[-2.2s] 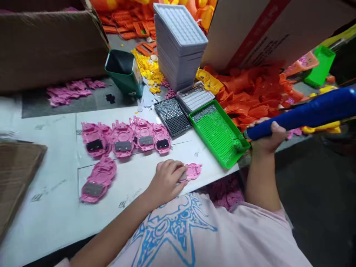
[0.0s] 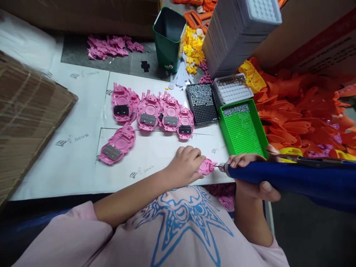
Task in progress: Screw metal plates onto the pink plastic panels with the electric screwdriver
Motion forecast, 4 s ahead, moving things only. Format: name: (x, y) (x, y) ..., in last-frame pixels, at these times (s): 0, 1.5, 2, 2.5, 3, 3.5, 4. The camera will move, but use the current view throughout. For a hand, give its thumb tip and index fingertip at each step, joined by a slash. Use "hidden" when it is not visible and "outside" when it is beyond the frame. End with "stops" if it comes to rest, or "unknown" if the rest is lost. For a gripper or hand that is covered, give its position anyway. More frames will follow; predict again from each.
blue electric screwdriver: (294, 177) (354, 144) (353, 141) (351, 154) (313, 167) (304, 168) (303, 196)
right hand: (265, 184)/(269, 153) (313, 142)/(315, 141) (311, 144)/(316, 141) (335, 154)/(335, 139) (270, 174)/(275, 151) (263, 174)/(268, 154) (245, 193)/(256, 159)

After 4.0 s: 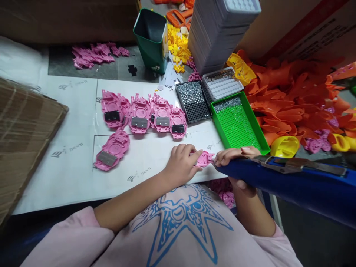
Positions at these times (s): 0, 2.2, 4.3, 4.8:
blue electric screwdriver: (289, 182) hidden hidden (345, 123)
pink plastic panel with grey plate: (162, 116) (203, 151) (205, 155) (205, 155)
left hand: (202, 169)/(202, 152) (200, 167)/(204, 156) (202, 170)/(206, 160) (201, 170)/(206, 160)

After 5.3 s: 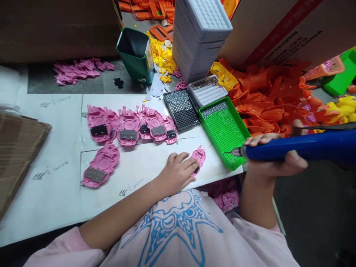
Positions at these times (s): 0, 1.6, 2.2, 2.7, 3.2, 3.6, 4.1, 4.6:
blue electric screwdriver: (301, 148) (342, 150) (324, 119) (317, 118) (346, 129) (291, 136) (274, 132) (279, 147)
pink plastic panel with grey plate: (157, 127) (165, 129) (177, 140) (193, 156) (194, 157) (195, 161) stops
left hand: (196, 176)/(199, 166) (173, 144)/(175, 133) (182, 154)/(187, 145) (194, 173)/(200, 163) (194, 173)/(199, 163) (195, 177)/(201, 165) (196, 177)/(200, 166) (195, 162)/(193, 160)
right hand: (291, 151)/(285, 132) (307, 150)/(305, 146) (284, 122)/(284, 122) (281, 122)/(279, 122) (302, 133)/(296, 128) (245, 147)/(245, 129) (234, 144)/(237, 124) (248, 162)/(245, 142)

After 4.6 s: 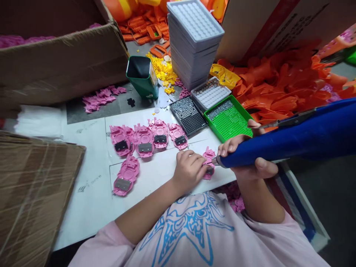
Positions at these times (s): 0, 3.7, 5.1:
blue electric screwdriver: (289, 141) (330, 116) (278, 145)
pink plastic panel with black plate: (121, 140) (208, 163) (207, 163)
left hand: (208, 164)/(206, 162) (210, 178)/(212, 167) (212, 179)/(212, 168)
right hand: (259, 160)/(253, 140) (305, 126)/(296, 117) (234, 159)/(232, 142)

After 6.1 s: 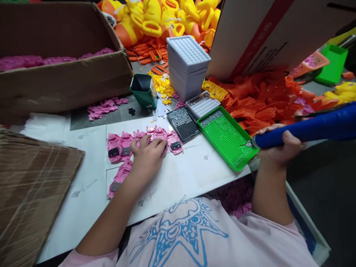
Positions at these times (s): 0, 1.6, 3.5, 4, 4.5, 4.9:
blue electric screwdriver: hidden hidden (291, 103) (287, 107) (281, 111) (246, 140)
pink plastic panel with black plate: (159, 136) (202, 167) stops
left hand: (163, 151)/(168, 143) (197, 181)/(201, 169) (195, 176)/(198, 170) stops

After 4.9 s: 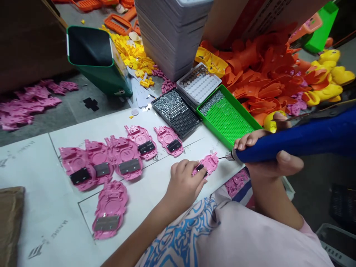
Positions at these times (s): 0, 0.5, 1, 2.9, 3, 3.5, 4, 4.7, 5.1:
blue electric screwdriver: (298, 141) (291, 145) (289, 146) (335, 78) (326, 79) (317, 76) (314, 93) (309, 130) (306, 136)
pink plastic panel with grey plate: (127, 159) (127, 159) (127, 159) (158, 155) (191, 158) (205, 157) stops
left hand: (204, 179)/(206, 170) (204, 179)/(206, 170) (204, 178)/(206, 170) (169, 179)/(174, 165) (193, 179)/(201, 169) (202, 178)/(211, 169) (205, 178)/(211, 168) (207, 179)/(211, 169) (208, 179)/(212, 169)
right hand: (281, 152)/(278, 132) (271, 157)/(268, 135) (269, 160)/(265, 141) (295, 89)/(293, 91) (288, 89)/(286, 91) (282, 89)/(280, 90) unknown

